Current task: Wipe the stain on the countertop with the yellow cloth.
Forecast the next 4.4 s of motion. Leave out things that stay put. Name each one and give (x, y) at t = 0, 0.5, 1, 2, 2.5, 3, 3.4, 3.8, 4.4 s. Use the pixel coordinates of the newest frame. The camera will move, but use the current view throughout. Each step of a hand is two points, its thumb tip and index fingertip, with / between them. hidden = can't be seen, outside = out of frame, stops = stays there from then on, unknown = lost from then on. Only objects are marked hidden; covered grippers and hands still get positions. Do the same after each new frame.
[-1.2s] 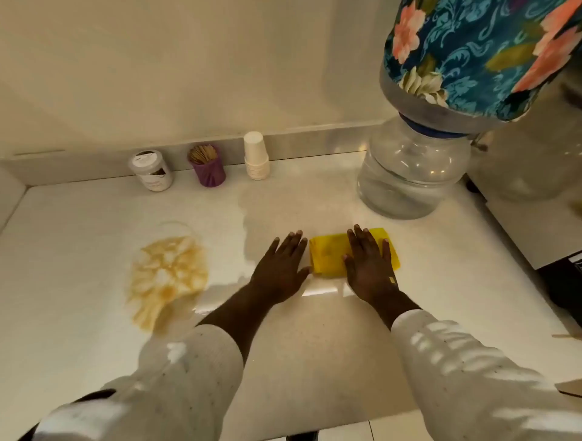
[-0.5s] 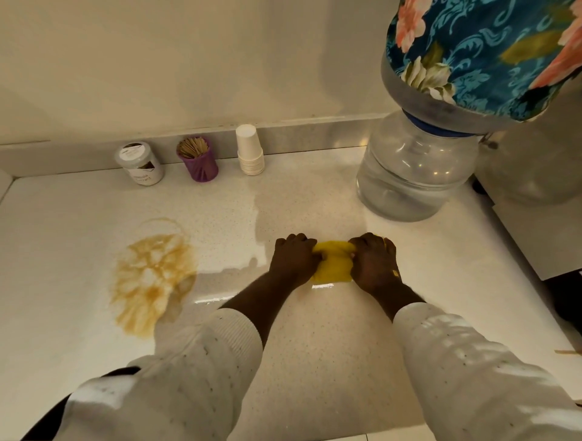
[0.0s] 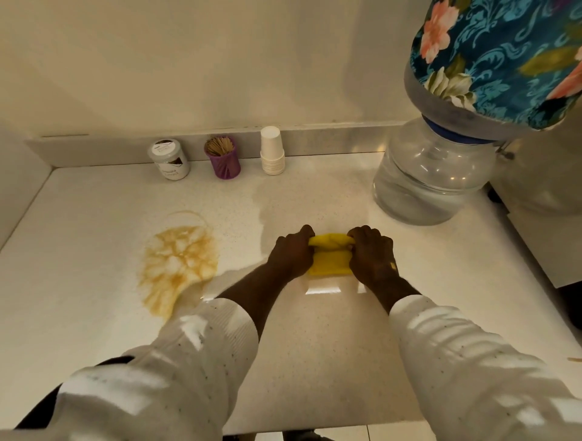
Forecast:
yellow cloth: (340, 255) (241, 264) (192, 284) (191, 210) (160, 258) (176, 313) (200, 275) (198, 221) (140, 258)
left hand: (310, 246)/(310, 240) (212, 260)/(212, 253) (142, 270)/(139, 250) (122, 248)/(120, 228) (120, 248)/(117, 227) (117, 263)/(115, 240) (111, 256)/(105, 234) (114, 253)/(109, 231) (102, 247)/(91, 225)
right hand: (355, 251)/(350, 240) (260, 256)/(257, 248) (182, 282)/(180, 254) (168, 206)/(176, 195) (134, 262)/(141, 243) (147, 315)/(155, 291) (174, 271)/(185, 250) (177, 215)/(186, 201) (111, 261)/(120, 240)

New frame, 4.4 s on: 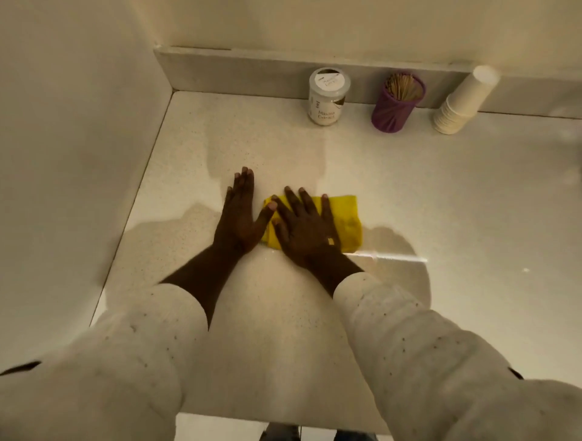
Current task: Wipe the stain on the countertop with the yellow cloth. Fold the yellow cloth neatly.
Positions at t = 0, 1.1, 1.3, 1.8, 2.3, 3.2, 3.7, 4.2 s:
yellow cloth: (312, 223) (389, 309) (402, 309) (465, 243) (468, 239) (497, 264) (567, 265) (580, 245)
left hand: (271, 203)/(248, 173) (346, 265)/(336, 230) (376, 289)/(379, 257) (400, 250)/(392, 214) (448, 234)/(418, 221) (503, 234)/(477, 220) outside/(554, 205) outside/(553, 187)
right hand: (277, 221)/(278, 196) (358, 300)/(362, 279) (382, 306)/(376, 283) (450, 237)/(451, 214) (475, 239)/(486, 220) (513, 236)/(524, 207) outside outside

